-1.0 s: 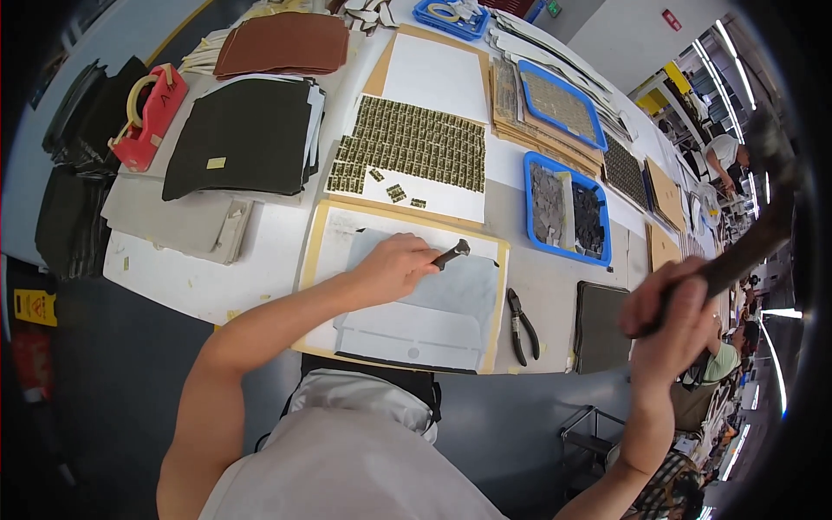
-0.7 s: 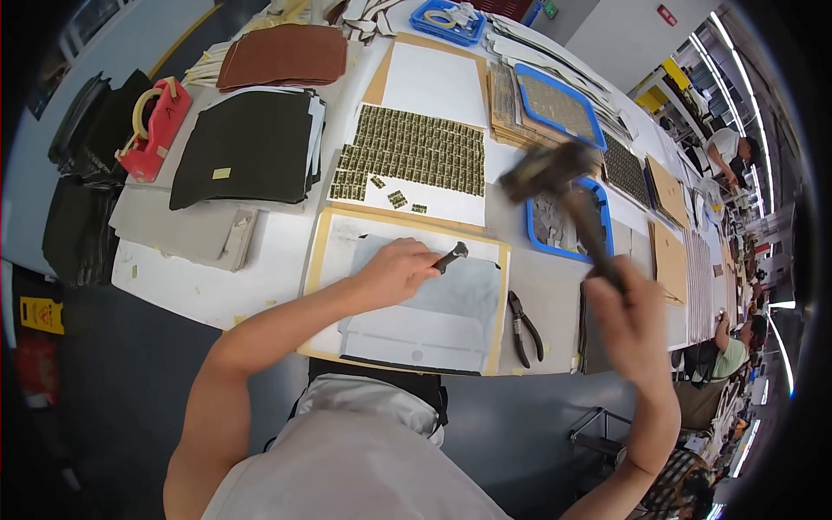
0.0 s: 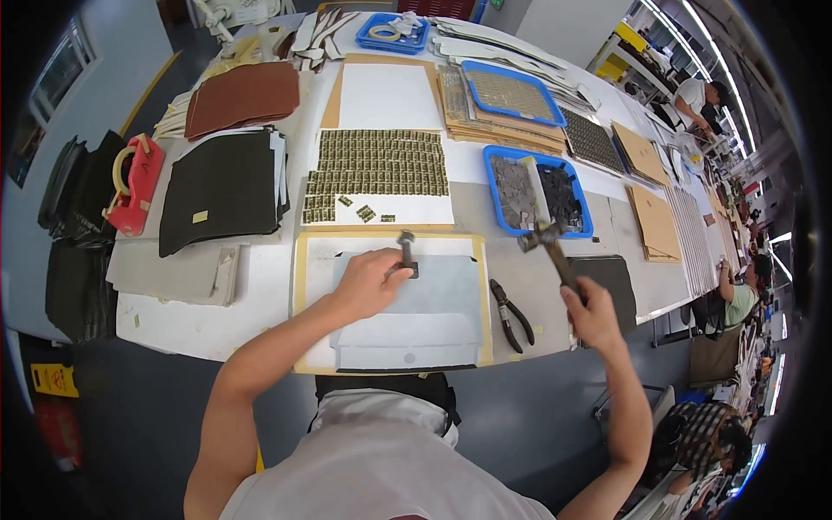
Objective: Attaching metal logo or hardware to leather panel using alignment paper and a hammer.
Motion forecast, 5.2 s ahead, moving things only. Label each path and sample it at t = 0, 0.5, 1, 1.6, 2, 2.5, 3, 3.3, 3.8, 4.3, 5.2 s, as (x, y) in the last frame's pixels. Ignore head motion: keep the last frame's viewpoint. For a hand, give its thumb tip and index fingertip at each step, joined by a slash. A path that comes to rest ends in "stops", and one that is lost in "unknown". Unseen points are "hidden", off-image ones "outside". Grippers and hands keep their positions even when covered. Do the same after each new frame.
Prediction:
hammer with wooden handle: (559, 264) (527, 295) stops
dark metal punch: (408, 255) (488, 203) (482, 209) stops
black-handled pliers: (508, 313) (503, 309) (466, 277) (441, 273) (440, 272) (438, 276) (442, 275) (513, 285) hidden hidden hidden
black leather panel with pale backing and gold logo: (407, 312) (407, 312) (407, 312) (407, 312) (407, 312) (407, 312) (407, 312) (407, 312) (444, 287) (402, 314) (379, 326)
left hand: (410, 272)/(409, 263) (481, 216)/(479, 207) (431, 339)/(433, 306) unknown
right hand: (562, 291)/(564, 299) (506, 334)/(518, 303) (489, 291)/(483, 271) (469, 277)/(465, 270) (468, 276)/(464, 269) (461, 281)/(456, 271) (464, 282)/(462, 272) (514, 299)/(521, 275) (436, 376)/(440, 336) (434, 372)/(424, 375) (419, 371)/(408, 367)

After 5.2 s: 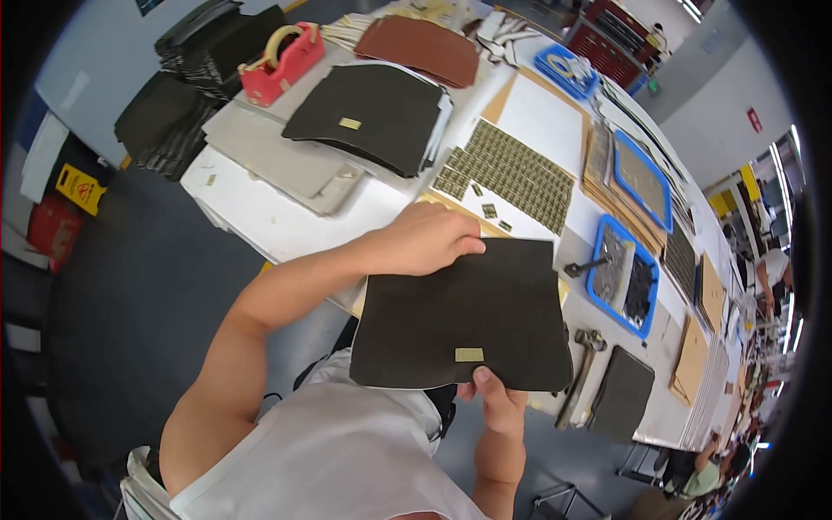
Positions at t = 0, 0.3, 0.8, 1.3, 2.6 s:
black leather panel with pale backing and gold logo: (462, 313) (479, 81) (370, 103) (386, 112) (386, 112)
left hand: (479, 247)/(461, 247) (426, 47)/(439, 31) (339, 151)/(351, 125) (325, 145)/(332, 89) (418, 267)/(436, 229)
right hand: (478, 371)/(468, 362) (446, 332)/(445, 311) (446, 330)/(444, 318) (524, 381)/(531, 366) (588, 431)/(601, 420)

